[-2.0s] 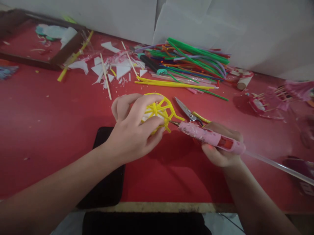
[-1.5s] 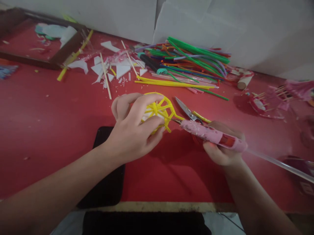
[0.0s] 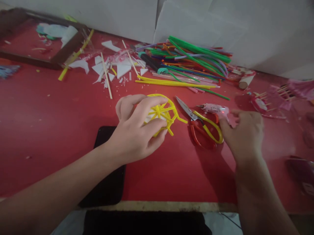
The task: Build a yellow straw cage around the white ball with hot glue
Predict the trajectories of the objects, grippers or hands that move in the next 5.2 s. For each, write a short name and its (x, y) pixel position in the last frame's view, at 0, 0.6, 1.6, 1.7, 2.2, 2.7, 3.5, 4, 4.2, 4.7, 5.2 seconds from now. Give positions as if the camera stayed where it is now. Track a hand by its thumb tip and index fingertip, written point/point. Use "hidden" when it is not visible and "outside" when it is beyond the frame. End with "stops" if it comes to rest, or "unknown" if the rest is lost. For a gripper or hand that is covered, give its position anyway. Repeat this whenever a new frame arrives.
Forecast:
yellow straw cage with white ball: (159, 115) (163, 117) (165, 118) (165, 118) (166, 118) (166, 118) (165, 119) (164, 119) (165, 119) (170, 123) (171, 125)
pink hot glue gun: (219, 121) (219, 114) stops
left hand: (163, 128)/(163, 129) (165, 131)/(166, 131) (167, 131)/(166, 133) (166, 131)/(166, 132) (166, 132)/(166, 134) (168, 134)/(171, 130) (168, 132)/(167, 133) (166, 133)/(166, 134) (166, 133)/(166, 134) (169, 139)/(170, 143) (169, 140)/(170, 143)

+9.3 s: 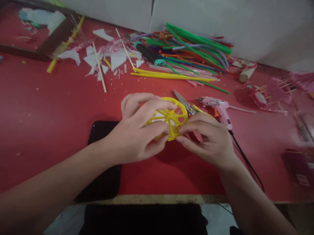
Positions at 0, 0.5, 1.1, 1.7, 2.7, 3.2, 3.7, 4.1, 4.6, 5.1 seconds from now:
yellow straw cage with white ball: (167, 119) (167, 119) (168, 119) (167, 119) (167, 119) (166, 119) (166, 119) (163, 117) (155, 111) (158, 113)
left hand: (163, 132)/(164, 136) (164, 132)/(163, 136) (167, 137)/(164, 136) (162, 135)/(165, 136) (165, 135)/(164, 137) (164, 134)/(164, 136) (161, 134)/(162, 136) (159, 131)/(162, 134) (154, 125)/(157, 127) (157, 128)/(156, 131)
right hand: (177, 136)/(178, 135) (178, 136)/(178, 136) (176, 136)/(179, 135) (176, 136)/(179, 135) (176, 137)/(174, 132) (175, 135)/(173, 133) (175, 135)/(172, 131) (177, 133)/(171, 129) (176, 126)/(168, 121) (169, 132)/(165, 127)

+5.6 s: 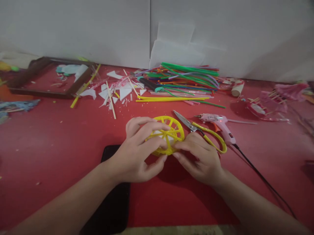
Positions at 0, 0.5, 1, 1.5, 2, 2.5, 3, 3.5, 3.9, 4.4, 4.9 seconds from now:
left hand: (162, 152)/(164, 150) (165, 153)/(164, 151) (162, 151)/(165, 154) (160, 152)/(163, 155) (162, 151)/(163, 155) (162, 151)/(164, 156) (162, 151)/(163, 157) (161, 151)/(163, 157) (163, 152)/(165, 150) stops

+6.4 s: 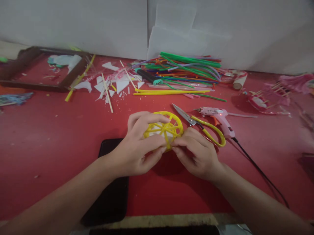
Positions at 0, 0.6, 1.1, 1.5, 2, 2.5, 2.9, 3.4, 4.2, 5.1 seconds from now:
yellow straw cage with white ball: (163, 132) (165, 129) (163, 129) (159, 131) (164, 138) (164, 143) (164, 115) (151, 115) (152, 123) (154, 124)
left hand: (159, 144)/(163, 149) (163, 143)/(164, 140) (159, 144)/(164, 143) (158, 142)/(164, 120) (140, 115)/(150, 113) (166, 128)/(164, 120) (174, 112)/(170, 98) (165, 105)/(159, 100) (166, 116)/(160, 108) (159, 104)/(161, 110)
right hand: (175, 146)/(171, 149) (177, 143)/(172, 142) (177, 147)/(172, 140) (174, 145)/(179, 123) (183, 140)/(186, 118) (178, 130)/(182, 119) (175, 105)/(177, 92) (164, 107)/(161, 101) (168, 109)/(163, 114) (166, 109)/(166, 111)

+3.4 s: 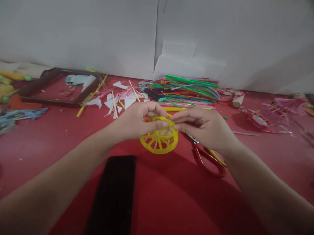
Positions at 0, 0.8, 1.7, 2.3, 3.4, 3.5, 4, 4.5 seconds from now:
yellow straw cage with white ball: (159, 134) (162, 142) (163, 143) stops
left hand: (173, 125)/(166, 119) (175, 136)/(168, 128) (168, 125)/(169, 129) (168, 127)/(168, 131) (143, 140)/(142, 124) (138, 155)/(139, 136) (132, 168)/(136, 147) (159, 128)/(165, 120)
right hand: (172, 126)/(169, 121) (176, 129)/(172, 134) (174, 129)/(173, 130) (175, 128)/(174, 132) (177, 122)/(177, 127) (178, 122)/(178, 127) (178, 123)/(178, 128) (176, 125)/(177, 128)

